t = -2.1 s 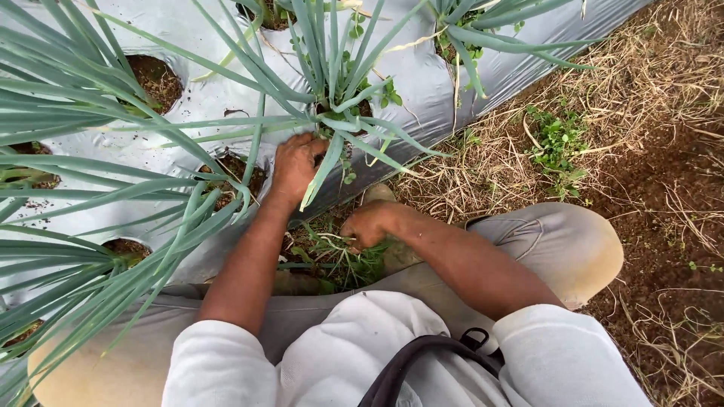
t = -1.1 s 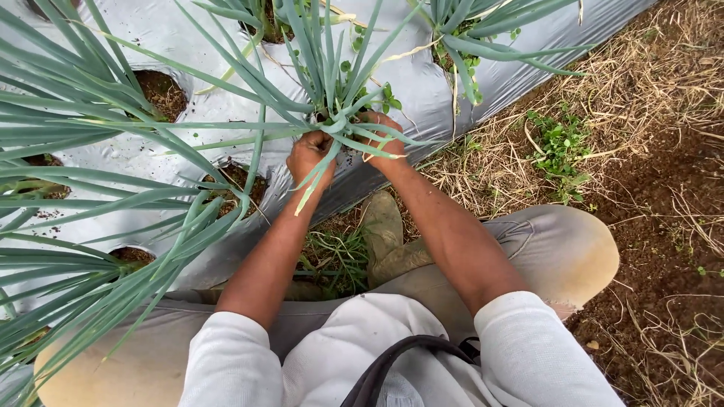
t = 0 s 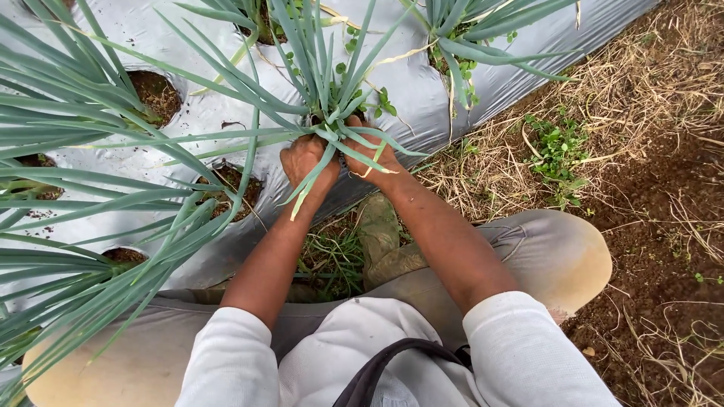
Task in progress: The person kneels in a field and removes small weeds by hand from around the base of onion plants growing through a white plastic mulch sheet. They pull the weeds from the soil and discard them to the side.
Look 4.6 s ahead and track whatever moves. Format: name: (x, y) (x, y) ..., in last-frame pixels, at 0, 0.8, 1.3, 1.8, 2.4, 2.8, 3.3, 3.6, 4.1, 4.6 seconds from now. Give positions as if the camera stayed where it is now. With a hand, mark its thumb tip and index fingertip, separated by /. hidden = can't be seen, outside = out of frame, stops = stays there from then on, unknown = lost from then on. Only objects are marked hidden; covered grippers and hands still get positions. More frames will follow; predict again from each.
green onion plant: (326, 102) (326, 102) (326, 102) (326, 102) (328, 105) (326, 102) (307, 101) (316, 100) stops
broad-leaved weed sprig: (382, 102) (382, 102) (382, 102) (382, 102) (382, 102) (382, 102) (380, 91) (382, 88) (358, 114) (363, 134)
left hand: (333, 144)/(330, 147) (333, 139)/(329, 141) (351, 186)/(344, 190) (333, 173)/(321, 170) (337, 153)/(320, 148) (345, 134)/(303, 124) (333, 136)/(297, 123) (343, 137)/(313, 135) (337, 131)/(315, 136) (335, 132)/(306, 131)
right hand: (336, 136)/(341, 132) (364, 127)/(370, 127) (371, 191)/(371, 187) (344, 146)/(351, 146) (368, 114)/(373, 119) (353, 146)/(353, 128) (371, 111)/(376, 106) (359, 119)/(360, 107) (368, 119)/(366, 117) (367, 117)/(369, 94)

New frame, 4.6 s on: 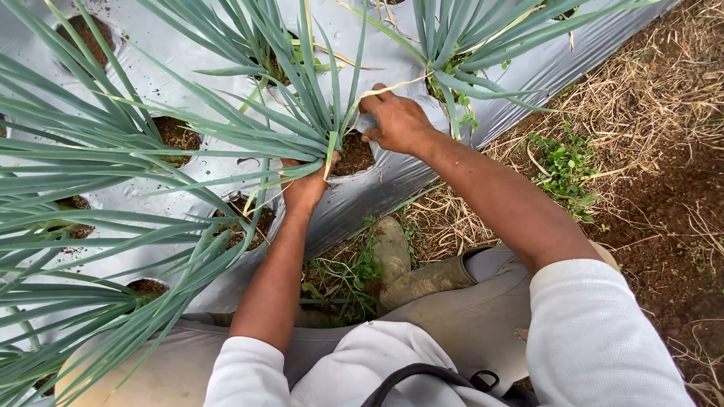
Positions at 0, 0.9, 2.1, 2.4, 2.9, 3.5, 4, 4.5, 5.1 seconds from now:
green onion plant: (310, 129) (312, 129) (323, 126) (322, 126) (329, 125) (328, 130) (328, 129) (327, 124) (309, 124)
broad-leaved weed sprig: (360, 161) (370, 193) hidden hidden hidden hidden hidden hidden hidden
yellow-tipped onion leaf: hidden hidden (284, 185) (285, 185) (305, 190) (341, 213) (347, 249) (343, 259) (343, 259)
left hand: (336, 158)/(308, 158) (334, 165)/(310, 155) (332, 160)/(318, 153) (329, 160)/(315, 153) (324, 162)/(329, 159) (343, 162)/(329, 161) (347, 172)/(321, 154) (345, 169)/(334, 172) (338, 150)/(287, 140)
right hand: (365, 142)/(366, 120) (384, 192)/(380, 192) (355, 146)/(358, 144) (381, 145)/(386, 139) (347, 157)/(344, 154) (342, 166)/(344, 165) (351, 249)/(353, 249) (376, 159)/(376, 146) (351, 150)/(343, 143)

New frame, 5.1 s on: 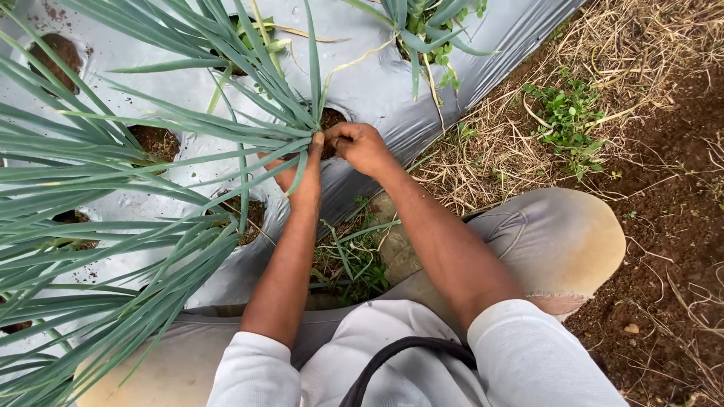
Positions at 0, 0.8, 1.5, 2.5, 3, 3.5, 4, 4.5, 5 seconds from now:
green onion plant: (290, 115) (284, 113) (302, 119) (315, 109) (315, 109) (315, 109) (315, 109) (315, 109) (339, 95)
withered pale yellow onion leaf: (358, 60) (368, 73) (370, 87) hidden hidden hidden hidden hidden hidden
left hand: (322, 140)/(269, 135) (314, 133)/(262, 130) (327, 157)/(278, 132) (284, 147)/(286, 154) (317, 147)/(307, 148) (314, 159)/(312, 167) (321, 147)/(322, 145) (290, 141)/(279, 118) (306, 136)/(314, 125)
right hand: (336, 138)/(328, 132) (336, 120)/(343, 126) (397, 74)/(398, 70) (335, 167)/(342, 167) (334, 168)/(338, 169) (336, 149)/(340, 152) (332, 155)/(336, 153) (345, 114)/(342, 107) (323, 124)/(313, 107)

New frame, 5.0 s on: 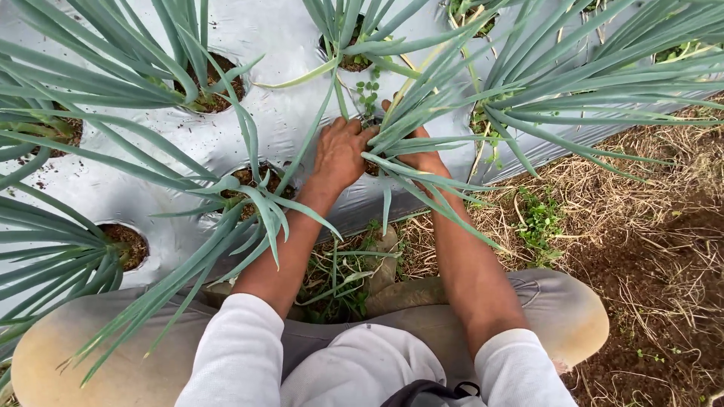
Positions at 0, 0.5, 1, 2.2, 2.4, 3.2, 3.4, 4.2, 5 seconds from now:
green onion plant: (407, 122) (413, 127) (449, 120) (438, 136) (438, 136) (435, 130) stops
thin weed stem with small round leaves: (368, 94) (368, 94) (368, 94) (368, 94) (368, 94) (381, 89) (376, 94) (381, 97) (338, 302)
left hand: (359, 144)/(369, 137) (358, 146)/(373, 123) (361, 135)/(360, 133) (353, 123)/(358, 122) (329, 96)/(331, 89) (371, 115)/(365, 120) (355, 105)/(353, 113) (359, 111)/(355, 108) (353, 302)/(354, 287)
right hand: (382, 141)/(380, 122) (386, 200)/(387, 202) (387, 151)/(384, 121) (391, 180)/(394, 127) (393, 179)/(394, 124) (385, 177)/(389, 129) (391, 176)/(394, 129) (390, 171)/(391, 126) (394, 171)/(389, 129)

